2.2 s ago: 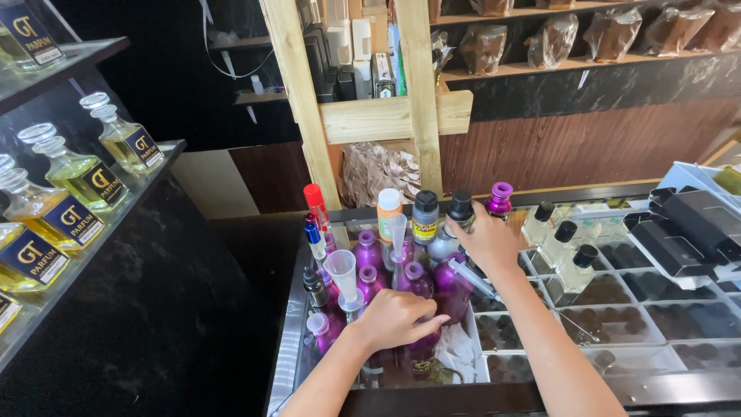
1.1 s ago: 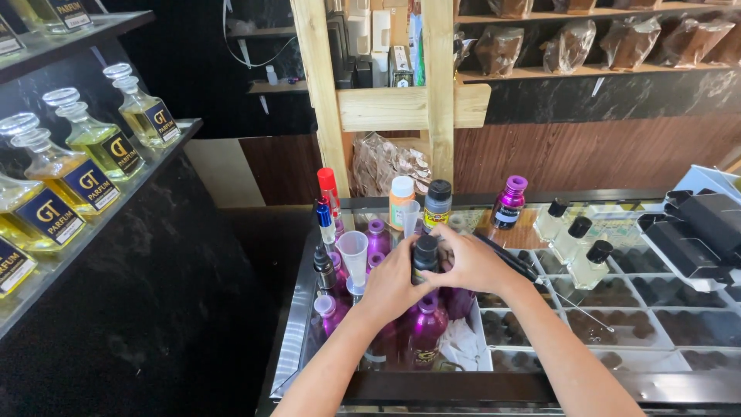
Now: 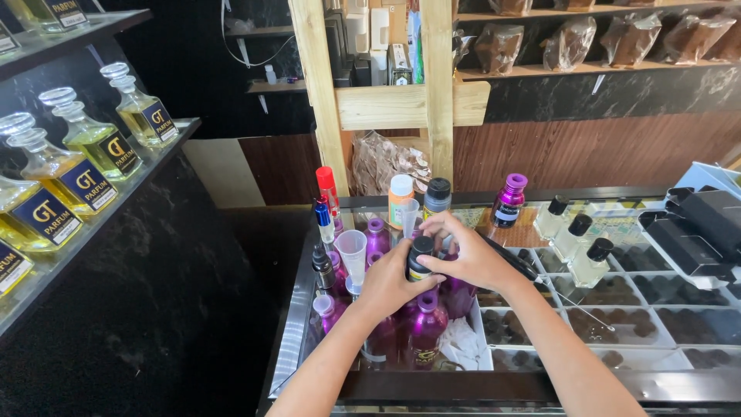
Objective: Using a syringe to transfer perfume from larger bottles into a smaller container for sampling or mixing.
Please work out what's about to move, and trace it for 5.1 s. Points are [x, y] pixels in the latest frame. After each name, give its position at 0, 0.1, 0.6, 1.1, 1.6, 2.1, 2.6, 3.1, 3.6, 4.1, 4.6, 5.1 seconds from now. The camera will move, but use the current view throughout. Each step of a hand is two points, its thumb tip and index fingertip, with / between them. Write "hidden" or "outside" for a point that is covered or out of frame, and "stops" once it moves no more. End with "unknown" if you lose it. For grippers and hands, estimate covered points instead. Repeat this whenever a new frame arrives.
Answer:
narrow clear measuring cylinder: [409, 221] [409, 221] [409, 221] [409, 221] [409, 221] [409, 221] [409, 221] [409, 221] [409, 221] [406, 222] [361, 222] [358, 223]
left hand: [442, 282]/[421, 255] [442, 282]/[420, 254] [443, 281]/[421, 257] [444, 280]/[421, 253] [444, 281]/[421, 251] [443, 281]/[421, 252] [445, 281]/[422, 251] [445, 281]/[423, 250] [447, 282]/[422, 251] [444, 280]/[421, 252] [444, 285]/[415, 246] [445, 295]/[415, 236]

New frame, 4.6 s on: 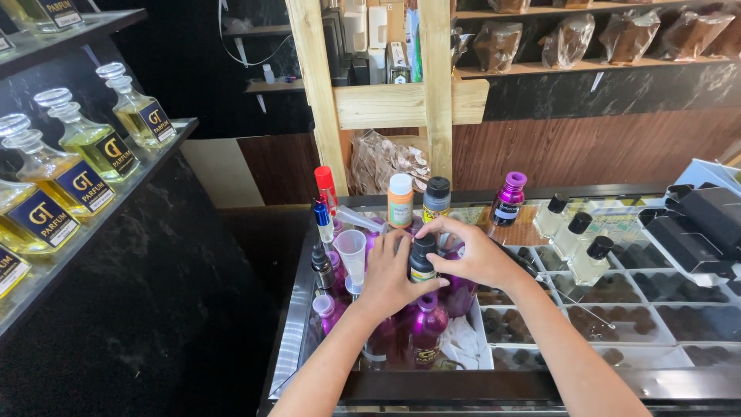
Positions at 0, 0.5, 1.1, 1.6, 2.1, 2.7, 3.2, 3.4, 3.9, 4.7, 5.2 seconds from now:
black screw cap: [425, 241] [424, 241] [424, 241] [425, 241] [436, 227] hidden hidden hidden hidden hidden hidden
small translucent bottle plug: hidden hidden hidden hidden [427, 244] [427, 244] [424, 243] [423, 244] [420, 245] [443, 250] [450, 259]
narrow clear measuring cylinder: [360, 221] [356, 222] [386, 221] [376, 218] stops
right hand: [429, 256]/[416, 232] [427, 257]/[416, 231] [428, 257]/[416, 231] [422, 258]/[416, 234] [440, 234]/[435, 210] [440, 241]/[431, 236] [430, 249]/[432, 251] [430, 250]/[439, 258] [429, 247]/[435, 256] [448, 248]/[458, 252] [465, 258]/[461, 244]

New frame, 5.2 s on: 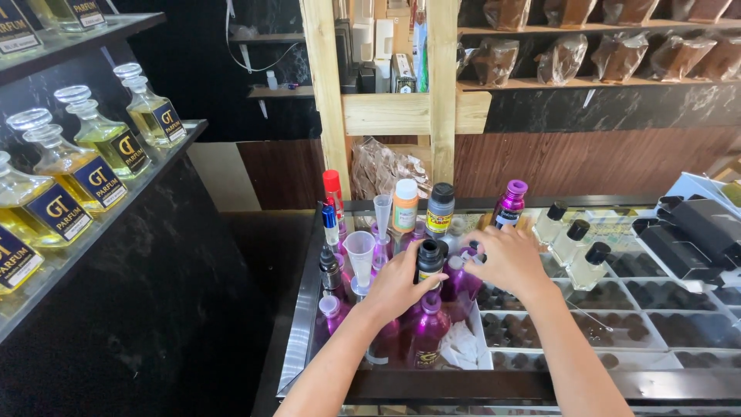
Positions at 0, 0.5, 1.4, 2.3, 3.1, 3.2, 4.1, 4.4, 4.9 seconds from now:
small black bottle with yellow-white label: [430, 263] [430, 262] [436, 269] [449, 278] [451, 279] [450, 279] [449, 279] [439, 267] [428, 258]
clear plastic syringe with needle: hidden [476, 238] [523, 213] [496, 238] [498, 239] [497, 239] [500, 237] [529, 224] [545, 231]
left hand: [445, 279]/[428, 242] [445, 281]/[430, 238] [451, 289]/[439, 249] [462, 294]/[454, 255] [462, 297]/[455, 258] [462, 298]/[455, 258] [462, 295]/[454, 256] [454, 281]/[441, 243] [445, 268]/[423, 236]
right hand: [471, 261]/[466, 248] [473, 238]/[462, 224] [552, 197]/[546, 189] [532, 212]/[520, 208] [535, 210]/[522, 203] [536, 210]/[523, 202] [546, 207]/[529, 197] [572, 213]/[558, 205] [586, 211]/[574, 208]

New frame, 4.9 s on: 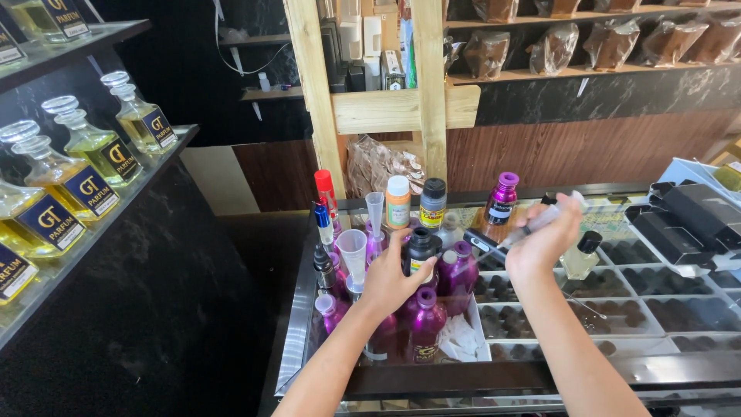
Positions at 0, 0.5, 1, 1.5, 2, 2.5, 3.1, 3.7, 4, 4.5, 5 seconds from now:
small translucent bottle plug: [449, 256] [449, 256] [449, 256] [447, 219] [427, 229] [423, 232] [420, 233] [425, 231] hidden hidden hidden
right hand: [576, 201]/[564, 199] [455, 238]/[459, 239] [449, 257]/[452, 253] [441, 223]/[446, 213] [430, 237]/[429, 228] [427, 244]/[425, 234] [426, 243]/[427, 239] [436, 237]/[438, 221] [437, 231]/[435, 214] [432, 242]/[430, 223] [430, 249]/[438, 227]

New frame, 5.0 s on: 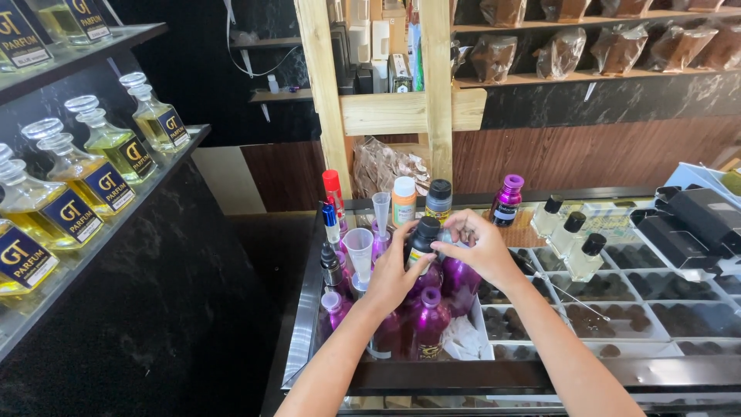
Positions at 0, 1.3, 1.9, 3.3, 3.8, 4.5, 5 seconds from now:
small black bottle with yellow-white label: [420, 246] [427, 256] [439, 241] [473, 209] stops
black screw cap: [428, 227] [439, 243] [453, 226] [478, 193] stops
narrow clear measuring cylinder: [381, 218] [381, 218] [381, 218] [381, 218] [381, 218] [395, 228] [423, 245]
left hand: [435, 257]/[418, 220] [444, 270]/[429, 227] [440, 262]/[427, 217] [442, 268]/[444, 257] [449, 284]/[441, 288] [450, 280]/[438, 287] [428, 254]/[409, 230]
right hand: [435, 247]/[443, 226] [438, 243]/[442, 236] [433, 249]/[442, 223] [470, 218]/[483, 187] [427, 245]/[420, 243] [410, 258]/[389, 246] [436, 274]/[435, 275]

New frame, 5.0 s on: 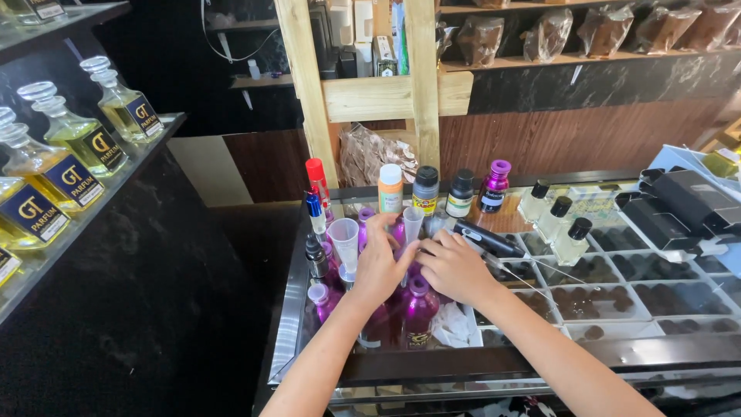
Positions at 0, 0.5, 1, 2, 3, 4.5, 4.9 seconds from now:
clear plastic syringe with needle: [478, 249] [478, 249] [481, 233] [485, 209] [501, 205] stops
narrow clear measuring cylinder: [410, 234] [409, 235] [409, 236] [412, 235] [422, 239] stops
left hand: [415, 243]/[396, 220] [420, 246]/[406, 228] [419, 247]/[407, 230] [416, 248]/[405, 226] [416, 255]/[418, 232] stops
right hand: [424, 263]/[423, 264] [461, 244]/[455, 227] [456, 252]/[444, 230] [498, 199]/[513, 188] [517, 199]/[549, 188] [514, 206]/[542, 195] [515, 203]/[540, 194]

